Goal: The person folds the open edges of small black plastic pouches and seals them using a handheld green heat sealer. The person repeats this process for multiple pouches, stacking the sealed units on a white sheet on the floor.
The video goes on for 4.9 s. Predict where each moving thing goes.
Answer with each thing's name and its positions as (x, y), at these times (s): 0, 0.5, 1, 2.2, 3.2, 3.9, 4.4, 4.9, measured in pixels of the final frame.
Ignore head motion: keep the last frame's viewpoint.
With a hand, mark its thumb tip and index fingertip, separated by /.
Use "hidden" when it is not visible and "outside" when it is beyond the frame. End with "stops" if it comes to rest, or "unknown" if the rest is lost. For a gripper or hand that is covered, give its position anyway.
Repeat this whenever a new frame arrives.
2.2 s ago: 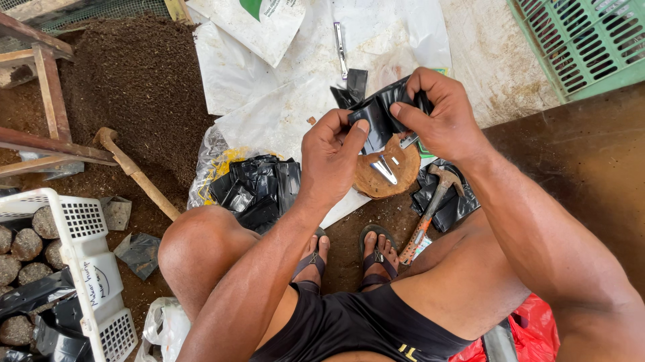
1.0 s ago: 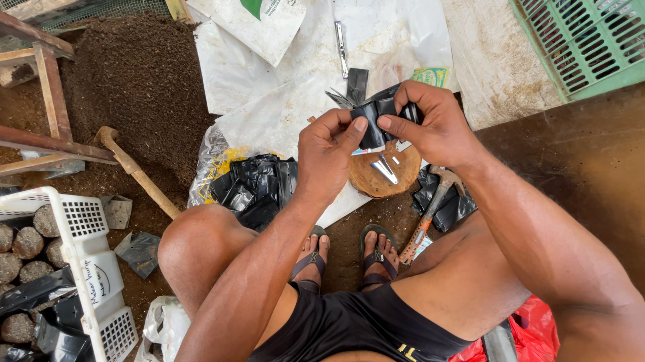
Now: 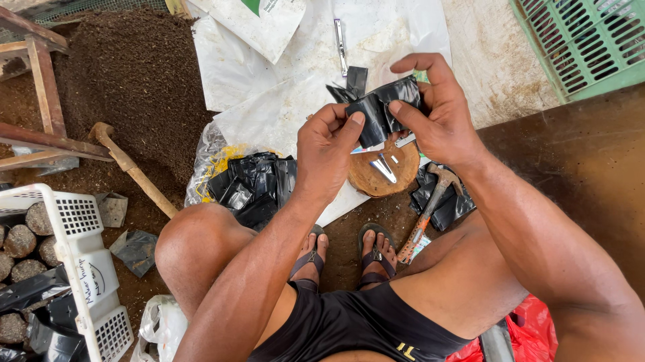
right hand: (395, 107)/(401, 80) (382, 121)/(388, 117) (385, 124)/(387, 112) (384, 113)/(394, 116) (380, 131)/(392, 117) (370, 156)/(392, 118) (381, 116)/(392, 119) (384, 110)/(398, 116)

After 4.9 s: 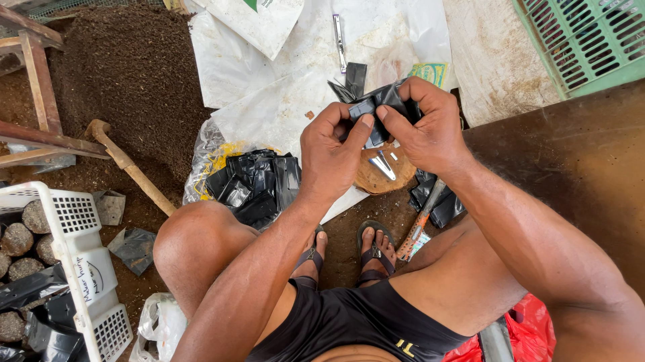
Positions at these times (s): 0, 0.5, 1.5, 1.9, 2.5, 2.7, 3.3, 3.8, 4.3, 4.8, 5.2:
left hand: (369, 120)/(366, 123) (365, 115)/(364, 121) (370, 122)/(370, 113) (366, 117)/(367, 121) (366, 117)/(369, 118) (369, 117)/(372, 116) stops
right hand: (383, 108)/(397, 113) (389, 97)/(401, 101) (372, 151)/(395, 117) (384, 114)/(401, 115) (398, 101)/(406, 99) (402, 96)/(393, 99) (394, 113)/(397, 114) (394, 112)/(393, 111) (395, 113)/(390, 113) (374, 124)/(388, 118) (388, 113)/(398, 119)

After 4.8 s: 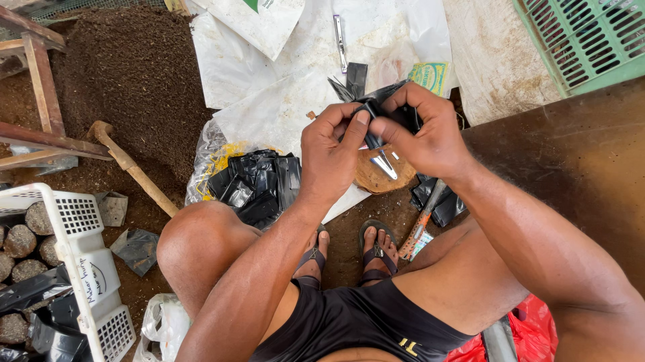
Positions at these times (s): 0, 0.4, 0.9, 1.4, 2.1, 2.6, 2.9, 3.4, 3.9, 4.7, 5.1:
right hand: (373, 123)/(387, 117) (387, 112)/(397, 118) (382, 110)/(393, 115) (399, 98)/(388, 101) (380, 145)/(392, 115) (386, 115)/(400, 115) (387, 110)/(400, 113) (396, 112)/(391, 105) (391, 114)/(396, 113) (393, 109)/(402, 107) (400, 102)/(399, 81)

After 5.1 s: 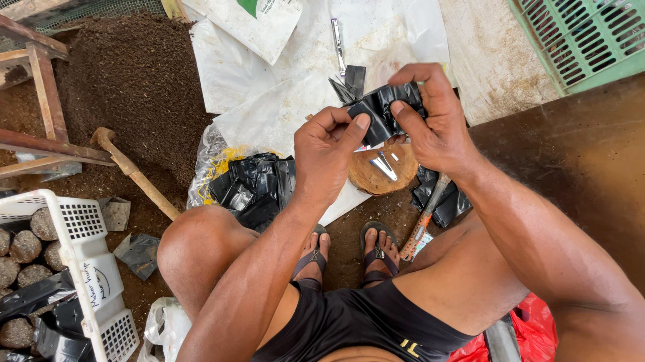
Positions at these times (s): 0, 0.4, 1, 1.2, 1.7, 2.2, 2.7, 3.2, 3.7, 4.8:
stack of black plastic pouches: (383, 109) (381, 106) (381, 111) (378, 107) (378, 109) (378, 108) (388, 104) (342, 104) (349, 77) (361, 73)
green and metal stapler-like sealer: hidden hidden hidden hidden (400, 144) (409, 133) (419, 120) (430, 106) (430, 111) (412, 126)
left hand: (364, 120)/(363, 124) (365, 122)/(362, 126) (372, 124)/(363, 121) (372, 124)/(362, 123) (364, 121)/(358, 121) (359, 117)/(353, 121) (327, 107)/(364, 115) (338, 98)/(305, 78) (345, 86)/(321, 50) (368, 126)/(357, 51)
right hand: (396, 104)/(394, 83) (380, 121)/(391, 116) (380, 146)/(385, 120) (385, 125)/(387, 118) (391, 110)/(393, 112) (396, 107)/(397, 113) (378, 117)/(389, 71) (384, 152)/(356, 123) (402, 109)/(403, 93) (396, 148)/(384, 116)

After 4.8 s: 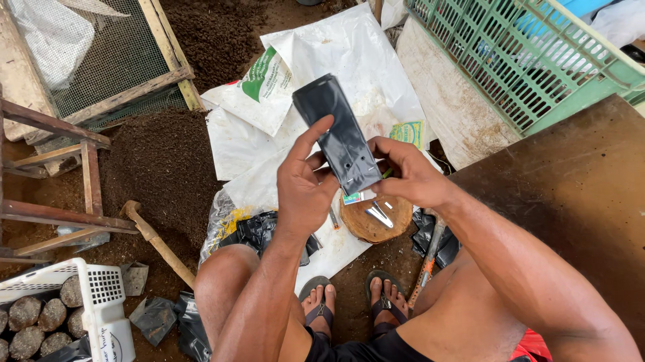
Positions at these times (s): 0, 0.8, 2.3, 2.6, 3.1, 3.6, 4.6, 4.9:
stack of black plastic pouches: (337, 133) (336, 138) (365, 165) (362, 162) (335, 134) (323, 131) (326, 133) (323, 127)
green and metal stapler-like sealer: (384, 170) hidden (389, 137) (390, 125) (396, 137) (388, 139) (390, 138) (392, 144)
left hand: (346, 172)/(331, 118) (334, 146)/(335, 125) (390, 168)/(382, 159) (380, 157)/(371, 144) (334, 137)/(335, 114) (327, 131)/(327, 110) (317, 133)/(326, 119) (317, 154)/(332, 120)
right hand: (373, 188)/(360, 164) (366, 162)/(363, 164) (424, 102)/(378, 98) (371, 129)/(361, 118) (360, 160)/(371, 124) (354, 162)/(357, 147) (361, 148)/(365, 147) (367, 144)/(374, 143)

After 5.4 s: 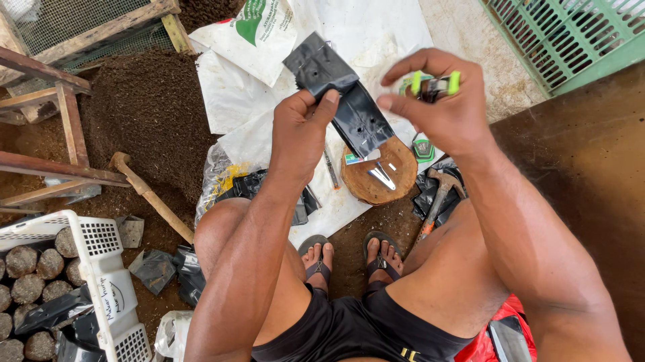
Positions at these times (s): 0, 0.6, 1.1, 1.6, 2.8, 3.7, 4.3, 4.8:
stack of black plastic pouches: (340, 95) (339, 109) (355, 107) (349, 101) (348, 94) (349, 100) (345, 91) (331, 87)
green and metal stapler-like sealer: (434, 85) (403, 102) (429, 83) (427, 89) (410, 96) (406, 95) (416, 101) (401, 113)
left hand: (335, 93)/(343, 96) (327, 95)/(334, 105) (350, 129)/(354, 108) (336, 97)/(346, 118) (344, 105)/(349, 110) (332, 98)/(337, 117) (337, 98)/(349, 108) (322, 90)/(332, 106)
right hand: (381, 100)/(390, 83) (368, 120)/(379, 120) (388, 89)/(392, 99) (386, 109)/(391, 103) (371, 116)/(381, 109) (381, 108)/(376, 101) (378, 110)/(387, 103) (360, 136)/(367, 114)

